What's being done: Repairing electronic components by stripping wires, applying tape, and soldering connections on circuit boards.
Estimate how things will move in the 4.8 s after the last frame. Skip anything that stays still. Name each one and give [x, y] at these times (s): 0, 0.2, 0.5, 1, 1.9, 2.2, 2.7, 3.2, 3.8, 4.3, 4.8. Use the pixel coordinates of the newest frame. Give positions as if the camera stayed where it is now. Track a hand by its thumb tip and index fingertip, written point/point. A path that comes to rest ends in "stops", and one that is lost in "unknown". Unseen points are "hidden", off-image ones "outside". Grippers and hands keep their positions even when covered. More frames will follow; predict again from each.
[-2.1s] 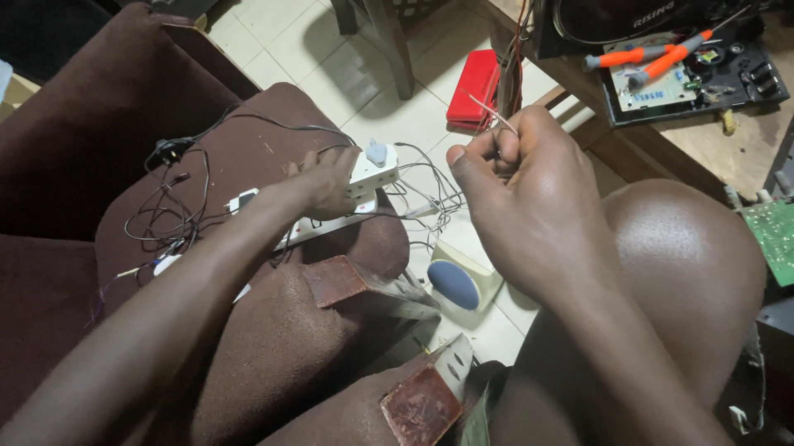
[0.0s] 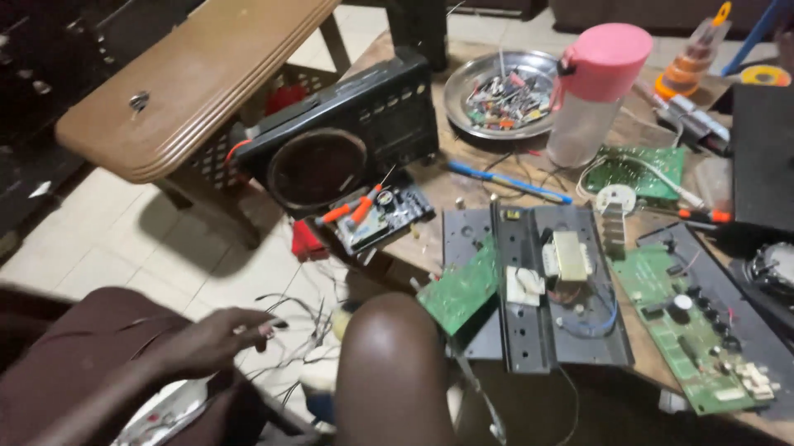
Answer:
soldering iron with translucent handle and white cord: hidden hidden hidden hidden hidden [252, 419] outside outside [224, 423] stops
thin pink wire with red end: hidden hidden hidden [201, 295] hidden hidden [184, 318] [206, 348] [224, 372] [217, 356] hidden
left hand: [267, 335]/[273, 342] [232, 336]/[248, 329] [169, 373]/[184, 375] [219, 414]/[244, 409] [20, 364]/[46, 347] outside [218, 402]/[242, 374] [82, 367]/[113, 348] outside/[34, 334] outside/[174, 386] outside/[167, 390]

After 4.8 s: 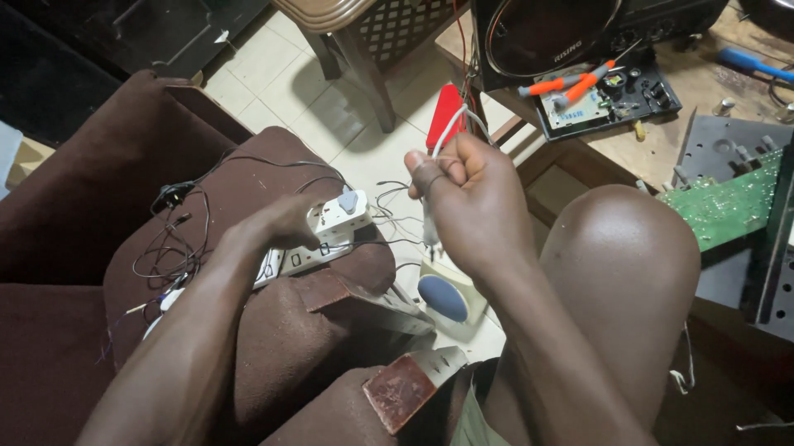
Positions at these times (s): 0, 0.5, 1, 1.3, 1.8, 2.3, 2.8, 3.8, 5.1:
soldering iron with translucent handle and white cord: [431, 225] [410, 210] [399, 158] [468, 141] [754, 237] outside outside outside outside
left hand: [307, 250]/[327, 207] [311, 248]/[336, 210] [324, 210]/[343, 243] [443, 190]/[467, 212] outside outside outside outside outside
right hand: [418, 160]/[452, 191] [444, 134]/[476, 165] [471, 123]/[493, 150] [661, 116]/[646, 147] outside outside outside outside outside

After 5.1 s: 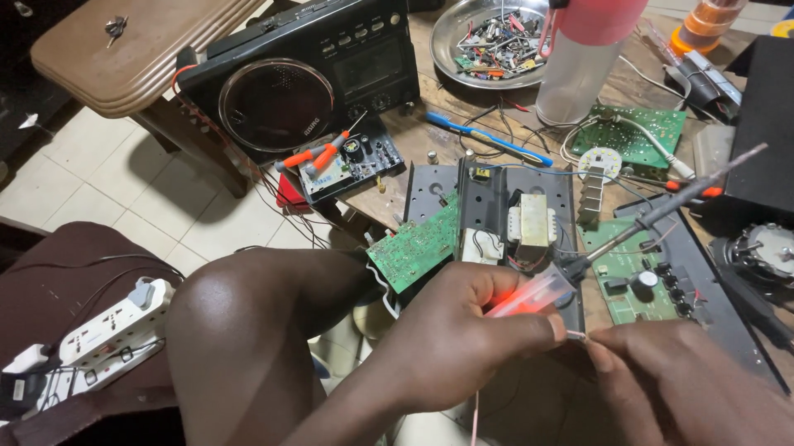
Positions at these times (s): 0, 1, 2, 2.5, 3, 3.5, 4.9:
soldering iron with translucent handle and white cord: [546, 289] [545, 290] [456, 227] [417, 183] [420, 183] [421, 181] [491, 225]
thin pink wire with red end: [476, 409] [489, 410] [456, 366] [459, 315] [481, 301] [484, 297] [511, 330]
long black metal bracket with white patch: [481, 235] [481, 235] [481, 235] [487, 258] [487, 256] [494, 264] [596, 286]
left hand: [544, 330]/[540, 343] [548, 332]/[545, 338] [475, 249]/[481, 266] [437, 202]/[460, 193] [440, 196]/[459, 194] [439, 193]/[458, 191] [509, 242]/[527, 249]
right hand: [603, 354]/[606, 347] [606, 345]/[597, 367] [623, 264]/[618, 255] [516, 207]/[508, 193] [504, 220]/[505, 190] [482, 341]/[538, 282] [584, 371]/[653, 325]

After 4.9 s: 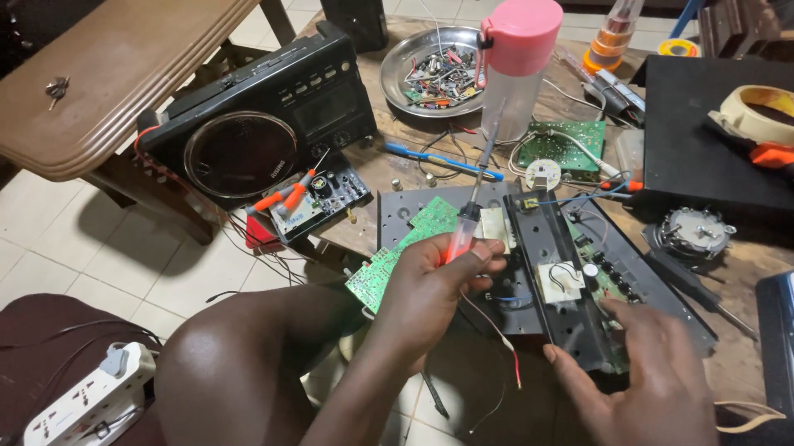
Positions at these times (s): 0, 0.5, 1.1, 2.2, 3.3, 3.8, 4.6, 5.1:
soldering iron with translucent handle and white cord: [463, 237] [483, 258] [496, 280] [483, 295] [512, 298] [499, 287] [510, 292] [515, 296]
thin pink wire with red end: [493, 328] [518, 279] [530, 304] [531, 318] [545, 328] [499, 426] stops
long black metal bracket with white patch: [558, 280] [565, 263] stops
left hand: [481, 250]/[497, 254] [500, 280]/[505, 294] [510, 307]/[503, 320] [500, 319]/[506, 332] [530, 328]/[531, 332] [512, 312]/[525, 320] [523, 315]/[531, 329] [521, 324]/[533, 335]
right hand: [559, 357]/[609, 307] [536, 296]/[531, 272] [548, 321]/[546, 306] [569, 343]/[570, 320] [558, 332]/[551, 341] [554, 343]/[562, 316] [562, 341]/[568, 317] [554, 347]/[563, 329]

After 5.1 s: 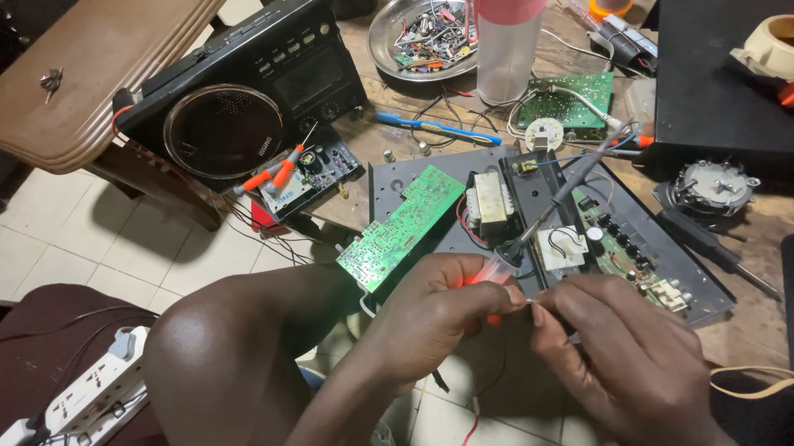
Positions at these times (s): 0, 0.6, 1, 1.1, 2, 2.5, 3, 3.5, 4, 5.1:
soldering iron with translucent handle and white cord: [498, 270] [501, 264] [508, 270] [510, 272] [510, 281] [513, 283] [510, 278] [506, 277] [496, 270] [490, 271]
thin pink wire with red end: [476, 403] [542, 296] [548, 295] [552, 294] [464, 396] [466, 394] [464, 389] [463, 383] [463, 375] [530, 294]
left hand: [503, 299]/[518, 310] [520, 291]/[532, 293] [530, 300]/[531, 310] [530, 303]/[535, 307] [528, 316]/[524, 335] [527, 319]/[520, 337] [520, 315]/[523, 326] [520, 312]/[513, 328] [512, 302]/[510, 312] [506, 296]/[494, 314]
right hand: [539, 321]/[549, 302] [555, 317]/[565, 296] [558, 315]/[569, 301] [563, 311]/[575, 298] [581, 318]/[568, 314] [580, 313]/[563, 315] [582, 304]/[566, 309] [567, 317]/[561, 320] [574, 301]/[554, 299] [550, 304]/[556, 302]

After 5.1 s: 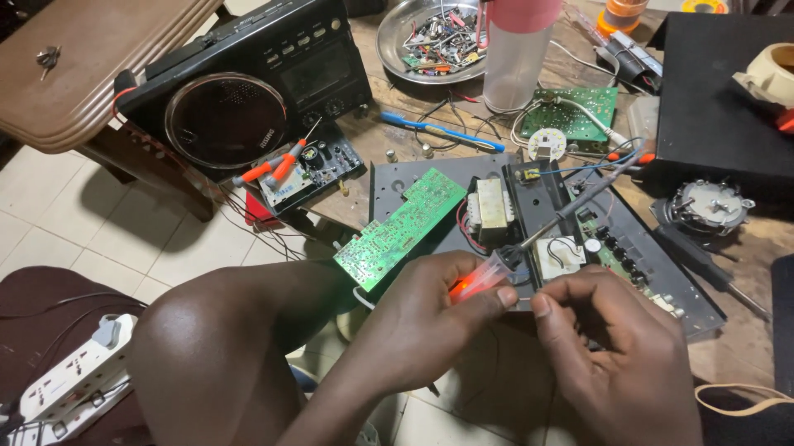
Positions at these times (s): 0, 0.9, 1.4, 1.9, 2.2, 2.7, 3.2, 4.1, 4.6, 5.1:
soldering iron with translucent handle and white cord: [488, 274] [455, 240] [325, 182] [520, 262] [543, 274] [517, 309] [523, 351] [667, 276] [732, 290] outside
thin pink wire with red end: [526, 299] [618, 364] [642, 318] [569, 305] [561, 303] [547, 348] [531, 398] [598, 418] [647, 426] [719, 439]
long black metal bracket with white patch: [553, 245] [553, 245] [553, 245] [553, 245] [553, 245] [553, 245] [553, 245] [534, 341] [530, 361] [585, 377]
long bright green circuit board: [401, 228] [401, 228] [401, 228] [401, 228] [401, 228] [415, 216] [413, 197] [404, 207] stops
left hand: [502, 300]/[488, 316] [478, 256]/[464, 281] [326, 185]/[372, 196] [519, 284]/[557, 277] [482, 264]/[501, 258] [397, 259]/[350, 207] [383, 231]/[337, 191] [491, 435]/[465, 394] [536, 365]/[522, 363] [625, 395]/[562, 320]
right hand: [545, 310]/[550, 308] [634, 268]/[616, 269] [642, 268]/[618, 255] [531, 337]/[567, 329] [545, 332]/[559, 303] [518, 361]/[507, 302] [539, 391]/[502, 344] [635, 312]/[631, 279] unknown

